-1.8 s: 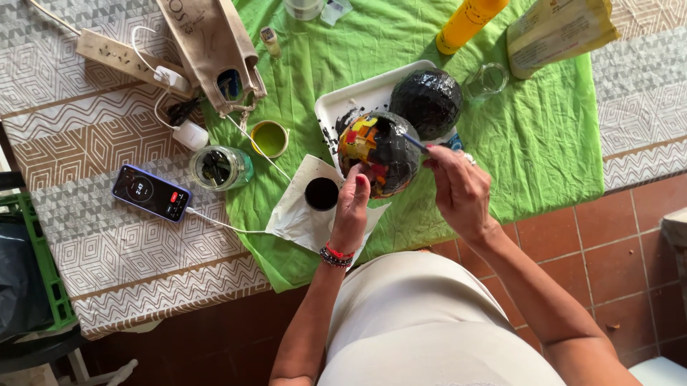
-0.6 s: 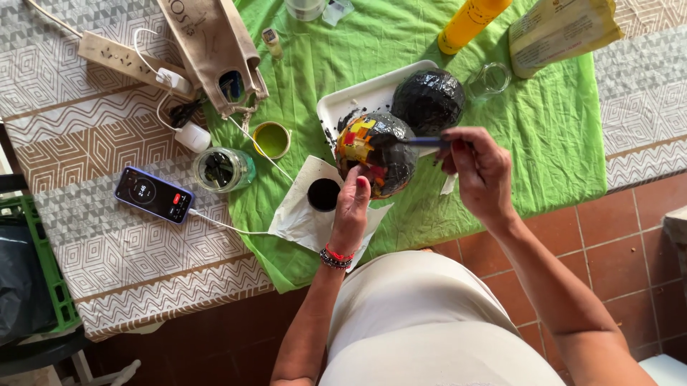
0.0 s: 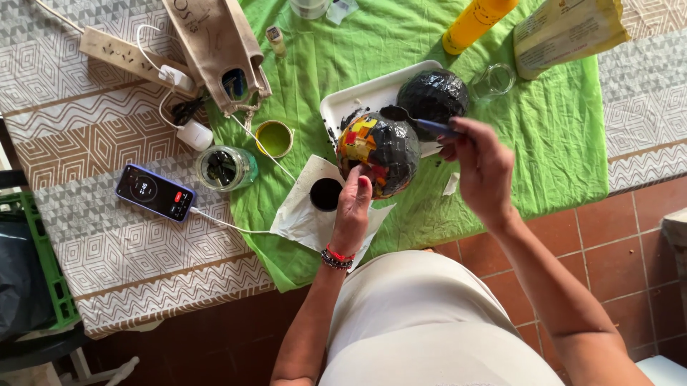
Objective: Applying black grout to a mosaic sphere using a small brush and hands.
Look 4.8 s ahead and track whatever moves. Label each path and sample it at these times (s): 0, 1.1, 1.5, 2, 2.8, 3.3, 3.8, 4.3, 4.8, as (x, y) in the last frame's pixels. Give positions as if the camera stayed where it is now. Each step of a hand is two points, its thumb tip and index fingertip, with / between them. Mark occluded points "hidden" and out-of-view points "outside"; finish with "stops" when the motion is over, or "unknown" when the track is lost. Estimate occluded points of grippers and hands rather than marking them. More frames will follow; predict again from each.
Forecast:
colorful mosaic sphere partly coated in black grout: (379, 154) (375, 152) (375, 150) (376, 152) (366, 140) (367, 142) (365, 138) (366, 140) (356, 137)
blue-handled spoon: (424, 123) (395, 158) (419, 167) (432, 121) (414, 147) (420, 159) (411, 155) (419, 148) (413, 162)
left hand: (360, 181)/(376, 169) (370, 174)/(384, 157) (354, 169)/(374, 152) (345, 166)/(362, 150) (336, 129)/(365, 118) (330, 80)/(354, 118) (310, 101)/(360, 109) (318, 97)/(370, 109) (318, 85)/(343, 104)
right hand: (461, 134)/(451, 119) (435, 167)/(422, 157) (454, 172)/(443, 166) (467, 138)/(463, 120) (446, 166)/(435, 156) (449, 174)/(442, 164) (445, 172)/(434, 163) (452, 162)/(441, 153) (449, 172)/(438, 164)

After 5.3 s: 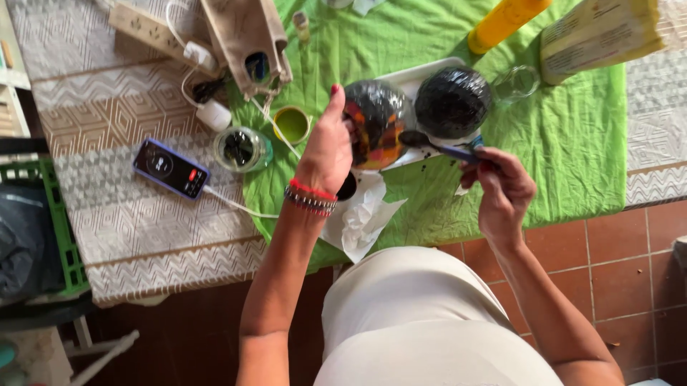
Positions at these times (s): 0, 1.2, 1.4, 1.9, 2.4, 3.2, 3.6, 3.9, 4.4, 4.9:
colorful mosaic sphere partly coated in black grout: (371, 124) (341, 109) (340, 107) (344, 97) (348, 100) (374, 111) (393, 126) (378, 138) (380, 138) (389, 132)
blue-handled spoon: (445, 149) (364, 167) (367, 168) (366, 169) (380, 170) (469, 121) (448, 120) (427, 145) (446, 151) (458, 149)
left hand: (339, 85)/(367, 90) (351, 93)/(365, 107) (347, 93)/(355, 105) (348, 94)/(331, 82) (352, 95)/(334, 80) (312, 96)/(346, 88) (314, 135)/(335, 121) (299, 163)/(316, 146) (305, 159)/(320, 144) (311, 142)/(333, 127)
right hand: (484, 165)/(480, 153) (380, 164)/(373, 162) (382, 164)/(375, 162) (388, 166)/(380, 163) (404, 165)/(396, 164) (529, 130)/(517, 124) (498, 134)/(488, 119) (469, 159)/(460, 150) (495, 166)/(480, 157) (501, 168)/(490, 157)

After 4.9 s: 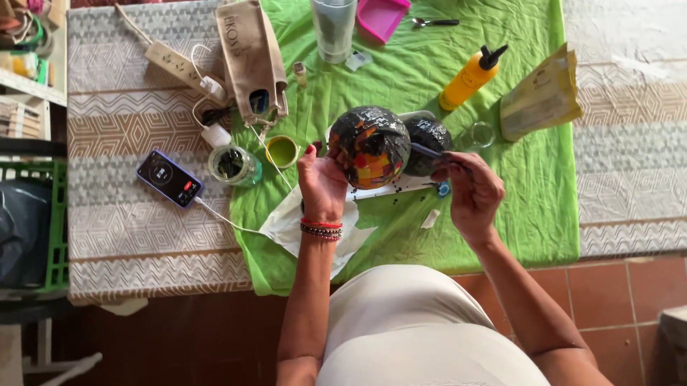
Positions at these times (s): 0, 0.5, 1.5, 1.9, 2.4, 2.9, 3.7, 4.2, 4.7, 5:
colorful mosaic sphere partly coated in black grout: (369, 147) (365, 147) (359, 128) (369, 137) (368, 141) (368, 145) (369, 143) (375, 143) (373, 141) (366, 140)
blue-handled spoon: (419, 150) (409, 140) (428, 153) (415, 137) (423, 153) (413, 114) (400, 154) (432, 132) (421, 144) (393, 159)
left hand: (307, 146)/(326, 141) (304, 139)/(327, 133) (296, 117)/(315, 117) (304, 123)/(324, 124) (304, 123)/(327, 126) (310, 129)/(329, 130) (310, 125)/(327, 128) stops
right hand: (450, 164)/(443, 158) (442, 158)/(434, 149) (455, 160)/(454, 157) (441, 137)/(440, 133) (453, 148)/(447, 145) (444, 103)/(435, 106) (419, 172)/(413, 163) (467, 140)/(458, 135) (436, 161)/(433, 150) (412, 180)/(409, 170)

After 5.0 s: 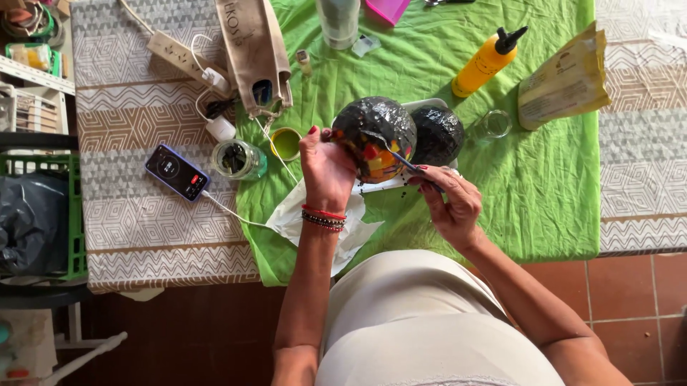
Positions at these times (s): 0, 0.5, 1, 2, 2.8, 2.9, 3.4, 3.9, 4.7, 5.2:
colorful mosaic sphere partly coated in black grout: (374, 139) (368, 142) (361, 137) (366, 133) (364, 132) (365, 133) (361, 137) (354, 137) (351, 139) (349, 143)
blue-handled spoon: (401, 160) (405, 139) (411, 158) (420, 155) (413, 165) (415, 153) (423, 146) (406, 152) (413, 153) (413, 149)
left hand: (316, 121)/(331, 127) (318, 118)/(332, 121) (308, 115)/(325, 116) (308, 122)/(319, 135) (304, 123)/(316, 134) (304, 123)/(317, 135) (304, 121)/(316, 133) (304, 121)/(312, 129) (309, 110)/(321, 116) (309, 108)/(319, 113)
right hand: (421, 182)/(418, 171) (422, 154)/(417, 146) (437, 175)/(431, 167) (428, 173)/(428, 161) (419, 186)/(417, 175) (425, 175)/(421, 165) (438, 164)/(435, 155) (423, 170)/(421, 161) (445, 166)/(441, 162) (442, 158)/(440, 152)

